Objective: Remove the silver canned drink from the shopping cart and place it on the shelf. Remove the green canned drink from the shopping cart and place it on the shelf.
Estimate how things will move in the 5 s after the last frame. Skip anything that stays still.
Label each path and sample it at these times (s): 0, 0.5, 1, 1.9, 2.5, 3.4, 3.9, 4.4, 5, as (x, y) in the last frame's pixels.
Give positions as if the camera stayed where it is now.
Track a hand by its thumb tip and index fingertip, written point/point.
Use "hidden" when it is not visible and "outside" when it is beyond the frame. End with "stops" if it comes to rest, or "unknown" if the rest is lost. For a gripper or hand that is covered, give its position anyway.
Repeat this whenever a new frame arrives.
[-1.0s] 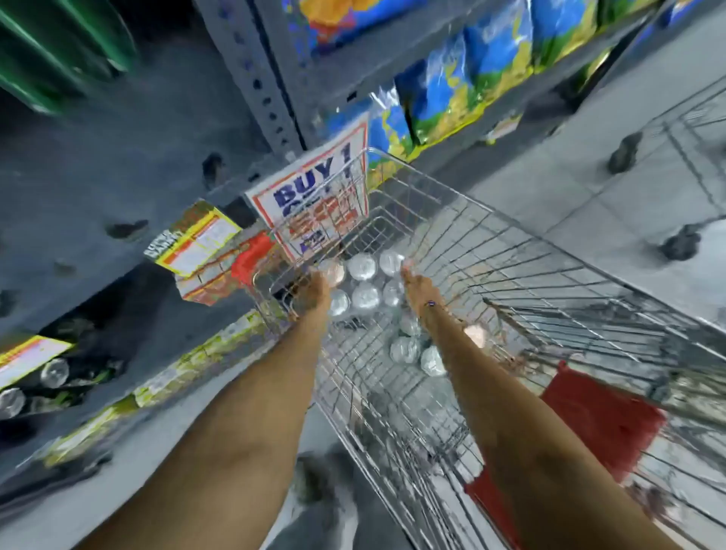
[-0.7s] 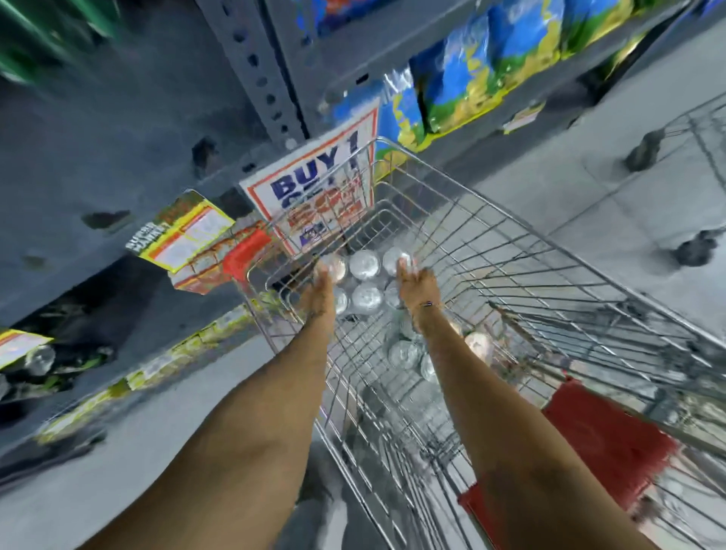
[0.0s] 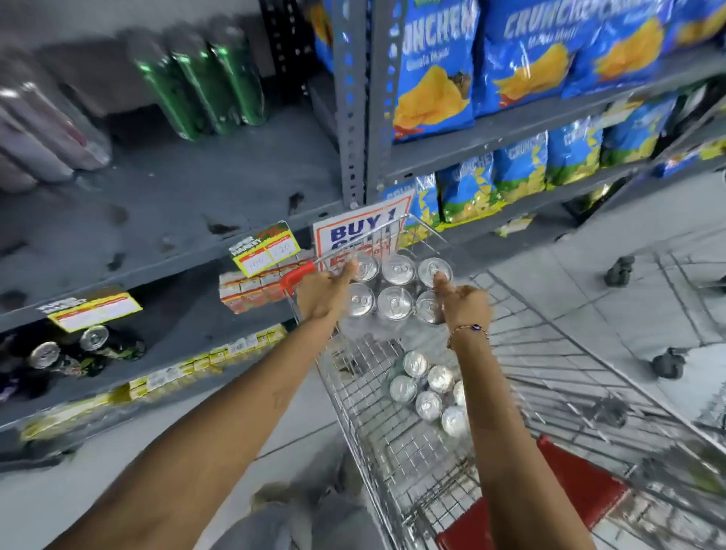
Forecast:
six-pack of silver cans: (395, 295) (208, 233) (26, 221) (31, 228) stops
six-pack of green cans: (434, 394) (434, 394) (434, 394) (434, 394) (434, 394) (433, 389) (412, 321) (180, 204) (170, 155)
left hand: (359, 253)/(345, 295) (26, 198)/(48, 255) outside outside (385, 320)/(385, 323) (411, 360)/(403, 377) (369, 285)/(363, 319) (61, 146)/(64, 195) (68, 124)/(94, 174)
right hand: (438, 269)/(444, 305) (192, 158)/(228, 212) outside outside/(7, 149) (452, 362)/(452, 362) (473, 392)/(464, 411) (463, 307)/(459, 345) (209, 124)/(274, 158) (173, 81)/(247, 105)

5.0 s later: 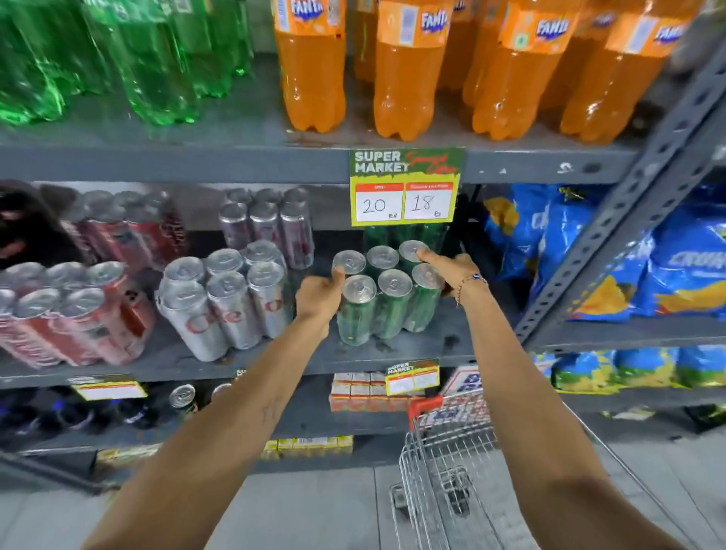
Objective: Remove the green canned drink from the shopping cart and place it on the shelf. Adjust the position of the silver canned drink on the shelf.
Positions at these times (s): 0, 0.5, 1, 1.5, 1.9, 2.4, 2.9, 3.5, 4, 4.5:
six-pack of silver cans: (225, 299) (225, 299) (225, 299) (225, 299) (225, 299) (225, 299) (225, 299) (251, 295) (276, 289) (275, 293)
six-pack of green cans: (388, 291) (389, 294) (389, 294) (423, 292) (425, 302) stops
left hand: (340, 259)/(340, 294) (335, 270)/(343, 293) (334, 288)/(351, 294) (372, 286)/(390, 284) (374, 296)/(389, 291) (377, 302)/(398, 300) (301, 255)/(308, 247) (160, 291)/(204, 290) (188, 278)/(226, 279) (184, 284)/(224, 286)
right hand: (413, 247)/(442, 264) (424, 244)/(432, 275) (449, 276)/(425, 286) (479, 286)/(463, 294) (484, 299)/(468, 304) (486, 301)/(468, 305) (412, 243)/(396, 240) (291, 261)/(265, 271) (313, 266)/(287, 276) (311, 276)/(284, 285)

